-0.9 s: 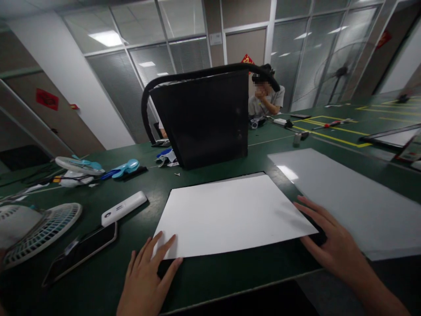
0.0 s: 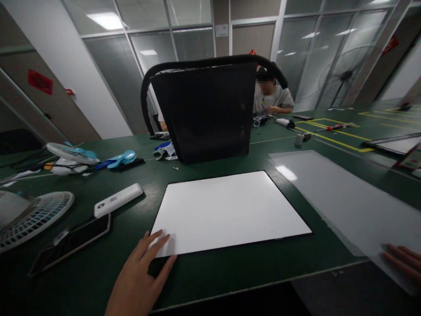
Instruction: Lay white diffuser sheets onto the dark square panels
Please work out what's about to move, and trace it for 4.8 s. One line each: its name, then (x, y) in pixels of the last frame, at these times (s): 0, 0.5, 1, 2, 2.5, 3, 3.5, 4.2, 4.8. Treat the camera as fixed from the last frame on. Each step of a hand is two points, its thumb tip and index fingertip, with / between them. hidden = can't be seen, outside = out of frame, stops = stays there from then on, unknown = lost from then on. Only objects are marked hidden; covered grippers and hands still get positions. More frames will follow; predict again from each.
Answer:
translucent diffuser sheet: (315, 202) (284, 204) (227, 219) (227, 210) (229, 210) (229, 210) hidden hidden hidden
translucent diffuser sheet: hidden (361, 197) (361, 197) (361, 197) (312, 202) (270, 207) (233, 211) (228, 211) (230, 210)
left hand: (170, 254)/(170, 236) (171, 254)/(169, 235) (168, 251)/(135, 225) (170, 253)/(166, 236) (171, 253)/(166, 236) (168, 251)/(158, 229) (169, 253)/(166, 235) stops

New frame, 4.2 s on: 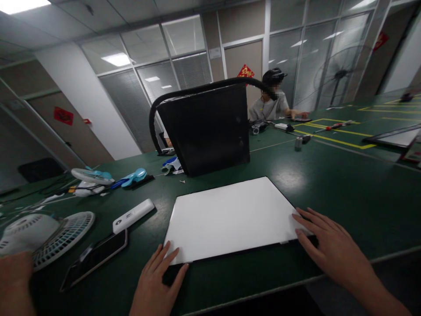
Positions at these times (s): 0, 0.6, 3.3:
dark rectangular panel: (230, 218) (232, 217) (344, 215)
translucent diffuser sheet: (230, 218) (232, 217) (345, 205)
left hand: (183, 266)/(178, 250) (183, 265)/(179, 249) (287, 198)/(283, 200)
right hand: (298, 232)/(292, 217) (298, 231)/(295, 214) (351, 293)/(323, 246)

